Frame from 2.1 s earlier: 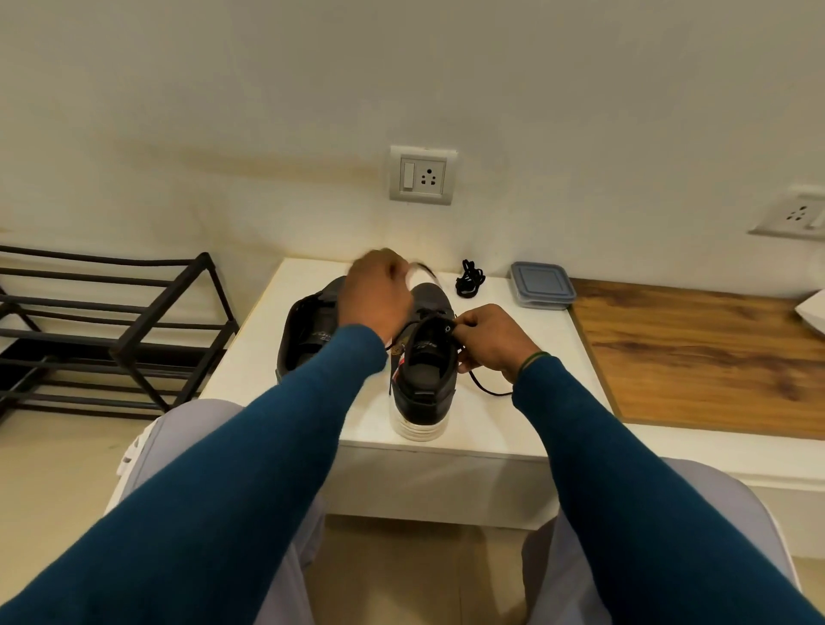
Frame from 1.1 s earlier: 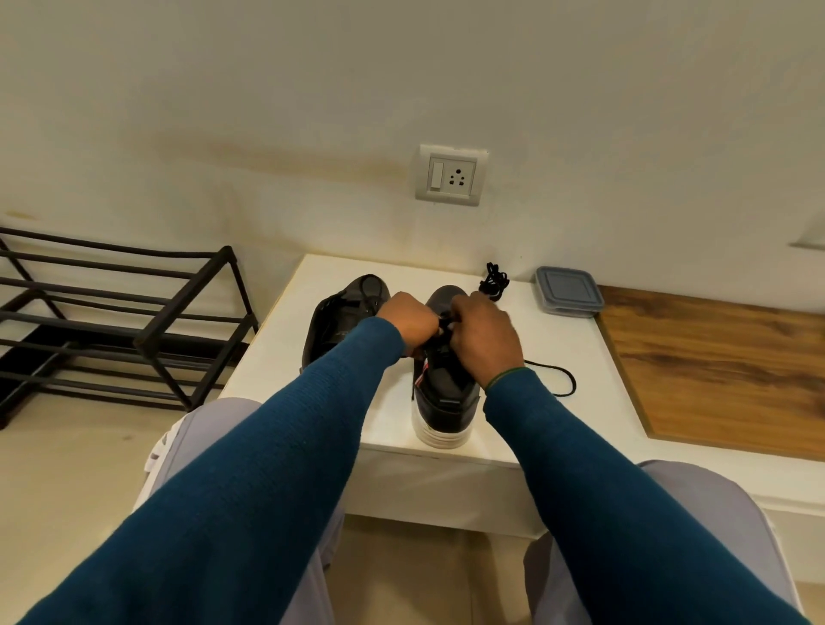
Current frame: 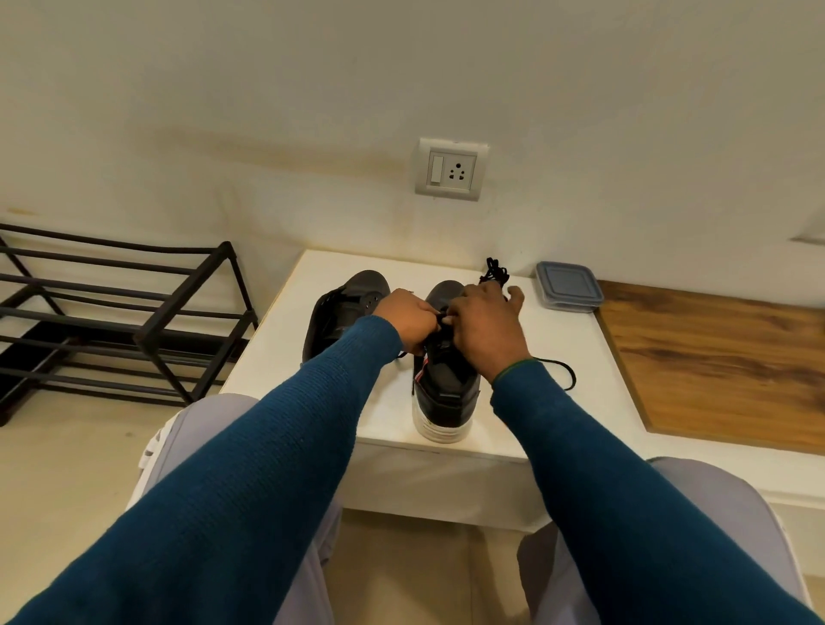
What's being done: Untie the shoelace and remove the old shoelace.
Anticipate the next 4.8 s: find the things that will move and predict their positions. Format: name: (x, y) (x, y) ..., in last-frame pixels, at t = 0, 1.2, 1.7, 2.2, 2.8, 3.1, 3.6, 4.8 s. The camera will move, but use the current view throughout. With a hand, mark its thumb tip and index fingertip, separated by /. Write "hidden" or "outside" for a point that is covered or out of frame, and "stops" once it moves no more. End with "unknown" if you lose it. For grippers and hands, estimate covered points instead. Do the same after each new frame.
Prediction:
black shoelace: (443, 320) (453, 313) (466, 317) (462, 317) (471, 320) stops
left hand: (430, 323)/(433, 324) (435, 323)/(454, 303) (437, 307)/(434, 310) (422, 291)/(431, 291) (455, 296)/(448, 293) (449, 305)/(453, 283) (447, 296)/(442, 278) (461, 325)/(457, 316)
right hand: (454, 314)/(449, 313) (457, 314)/(458, 315) (476, 325)/(472, 329) (479, 324)/(474, 330) (479, 324)/(472, 332) stops

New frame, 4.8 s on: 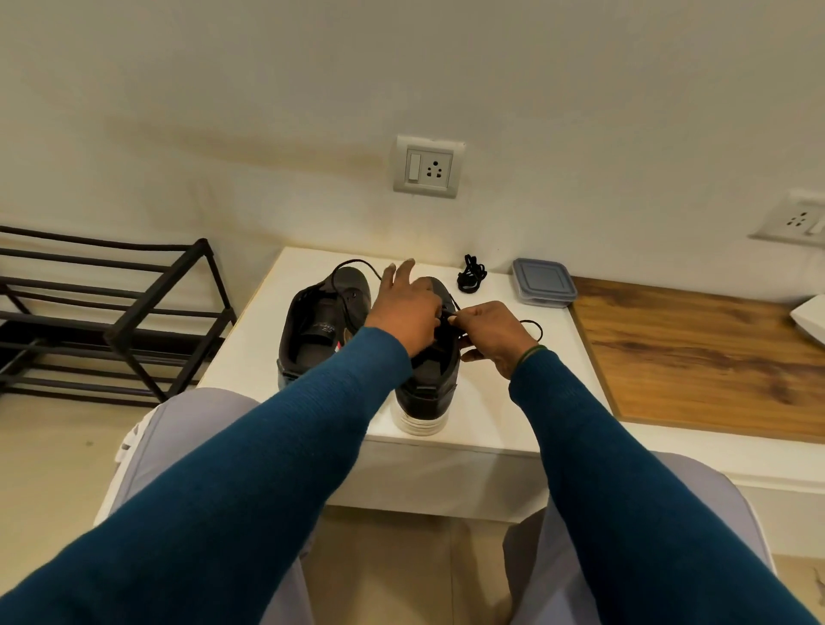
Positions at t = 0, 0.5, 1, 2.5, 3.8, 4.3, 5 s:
black shoelace: (445, 311) (429, 311) (426, 309) (417, 311) (418, 312) (509, 329) (441, 312)
left hand: (436, 319)/(433, 311) (384, 320)/(386, 324) (415, 320)/(416, 324) (398, 318)/(411, 320) (398, 320)/(415, 320) (396, 320)/(416, 320) (411, 316)/(432, 293)
right hand: (455, 319)/(445, 330) (453, 315)/(447, 314) (435, 317)/(430, 313) (426, 312)/(425, 307) (437, 297)/(431, 300) (427, 314)/(429, 305) (443, 324)/(446, 332)

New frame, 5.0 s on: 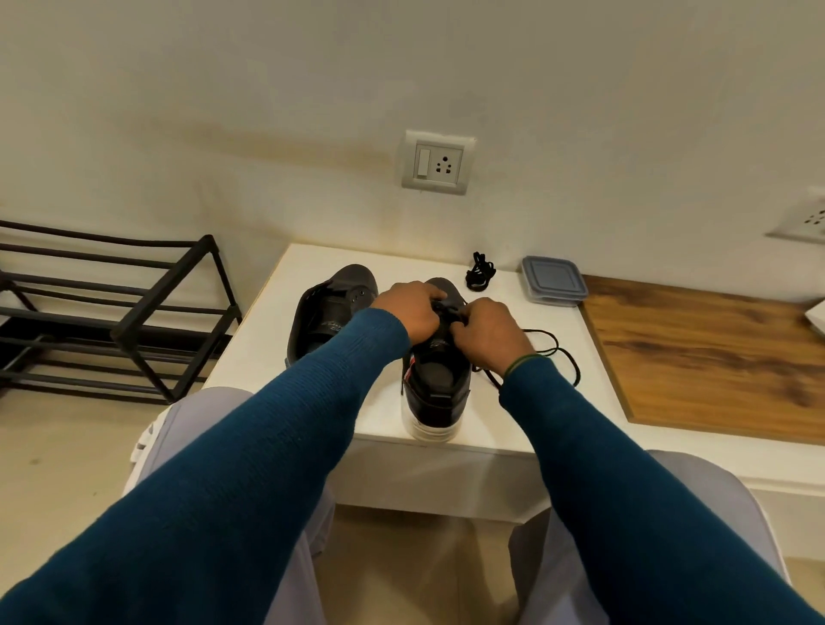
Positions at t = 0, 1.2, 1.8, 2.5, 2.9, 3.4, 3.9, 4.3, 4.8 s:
black shoelace: (451, 312) (450, 310) (458, 314) (457, 315) (460, 315) (461, 315) (436, 309) (443, 311) (426, 313)
left hand: (421, 315)/(442, 292) (412, 278)/(418, 264) (450, 314)/(446, 302) (431, 290)/(433, 286) (446, 312)/(446, 305) (452, 318)/(452, 308) (377, 286)/(376, 288) (420, 306)/(403, 314) (411, 313)/(411, 317)
right hand: (453, 323)/(457, 332) (473, 326)/(466, 328) (473, 325)/(464, 329) (473, 326)/(463, 331) (474, 326)/(463, 332) (473, 326)/(463, 333) (475, 328)/(463, 333) (474, 325)/(465, 330) (446, 311)/(446, 298)

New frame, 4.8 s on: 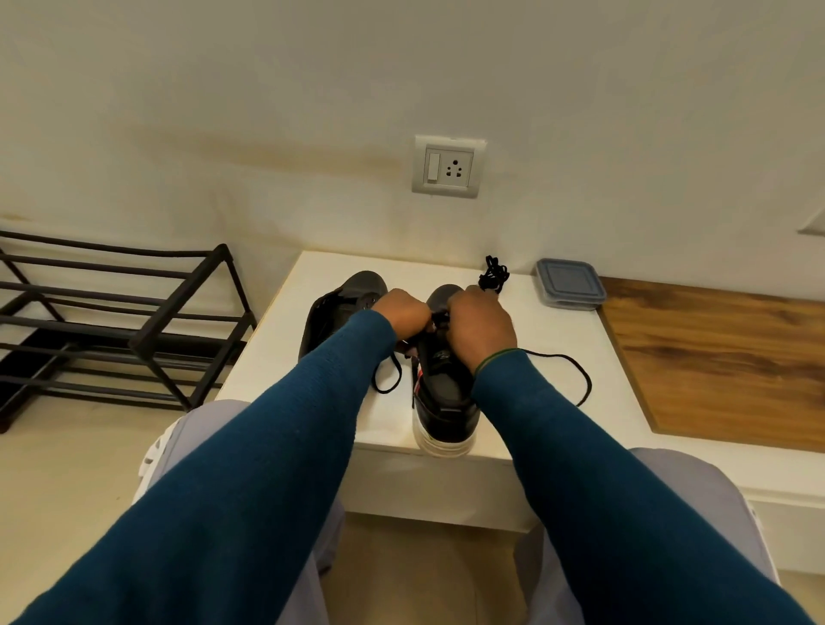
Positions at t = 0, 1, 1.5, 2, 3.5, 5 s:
black shoelace: (440, 320) (461, 312) (472, 313) (474, 310) (486, 334) (483, 326)
left hand: (424, 320)/(424, 325) (426, 324)/(422, 324) (422, 314)/(425, 316) (418, 312)/(422, 313) (412, 327)/(431, 318) (436, 286)/(439, 266)
right hand: (459, 318)/(459, 305) (497, 289)/(499, 276) (513, 285)/(509, 278) (499, 281)/(486, 275) (499, 302)/(500, 309) (490, 328)/(481, 336)

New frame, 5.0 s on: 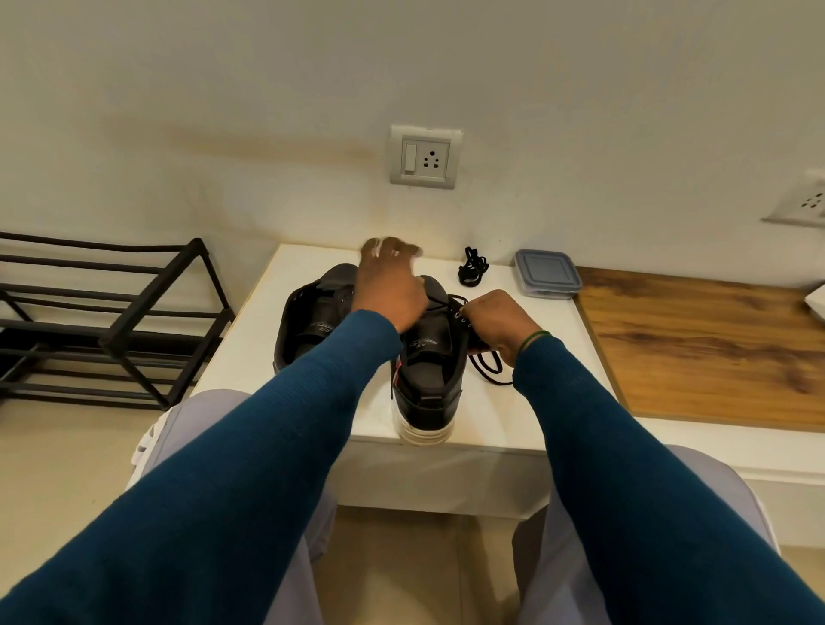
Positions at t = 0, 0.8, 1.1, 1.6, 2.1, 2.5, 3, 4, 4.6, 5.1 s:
black shoelace: (460, 316) (452, 300) (434, 296) (434, 299) (410, 301) (456, 305) (480, 301) (471, 334) (506, 297) (480, 344)
black sneaker with white sole: (429, 362) (429, 364) (430, 361) (429, 362) (427, 361) (424, 361) (422, 361) (417, 362) stops
left hand: (413, 277)/(416, 256) (435, 290)/(440, 292) (403, 270)/(404, 250) (392, 267)/(391, 238) (378, 233)/(384, 236) (396, 301)/(392, 319) (398, 309)/(403, 306) (392, 304)/(400, 304) (389, 302)/(398, 300) (393, 303)/(402, 296)
right hand: (467, 317)/(458, 325) (471, 318)/(462, 327) (470, 317)/(460, 326) (468, 315)/(457, 327) (468, 314)/(459, 327) (463, 302)/(453, 291) (522, 267)/(513, 258) (449, 302)/(455, 302) (518, 257)/(509, 253) (465, 313)/(471, 313)

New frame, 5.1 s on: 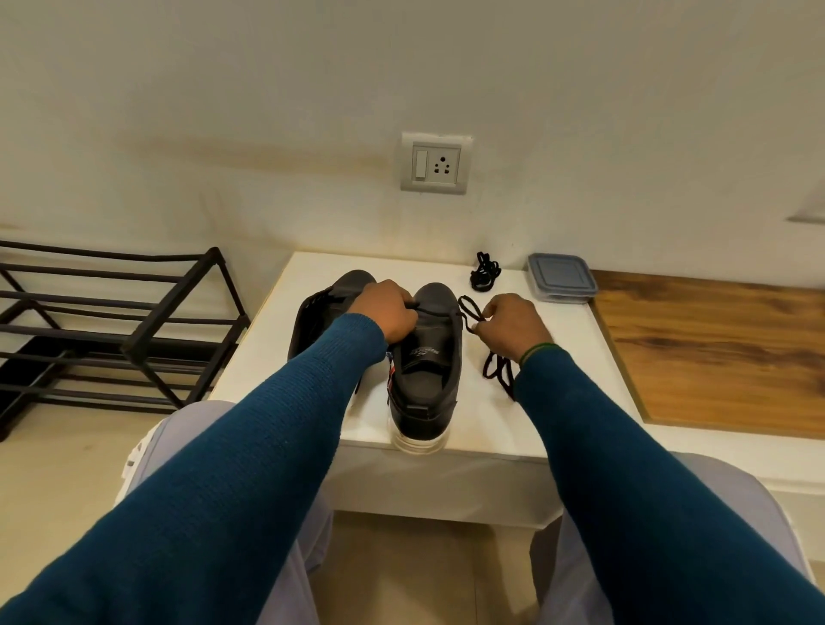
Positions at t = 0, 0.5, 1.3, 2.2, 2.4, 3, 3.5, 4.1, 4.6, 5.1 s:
black shoelace: (492, 350) (496, 348) (503, 348) (501, 354) (503, 354) (492, 369) (495, 338) (474, 322) (421, 285) (403, 278)
left hand: (405, 310)/(414, 302) (400, 309)/(410, 305) (473, 289)/(475, 288) (448, 264)/(455, 288) (450, 264)/(448, 293) (406, 236)/(429, 238) (451, 250)/(454, 278) (440, 248)/(449, 288) (417, 242)/(424, 277) (367, 201)/(396, 216)
right hand: (477, 319)/(483, 319) (535, 266)/(523, 264) (497, 250)/(487, 258) (448, 290)/(443, 291) (451, 293)/(445, 293) (427, 297)/(430, 305) (471, 261)/(468, 274) (465, 254)/(468, 260) (432, 283)/(435, 286) (418, 306)/(412, 304)

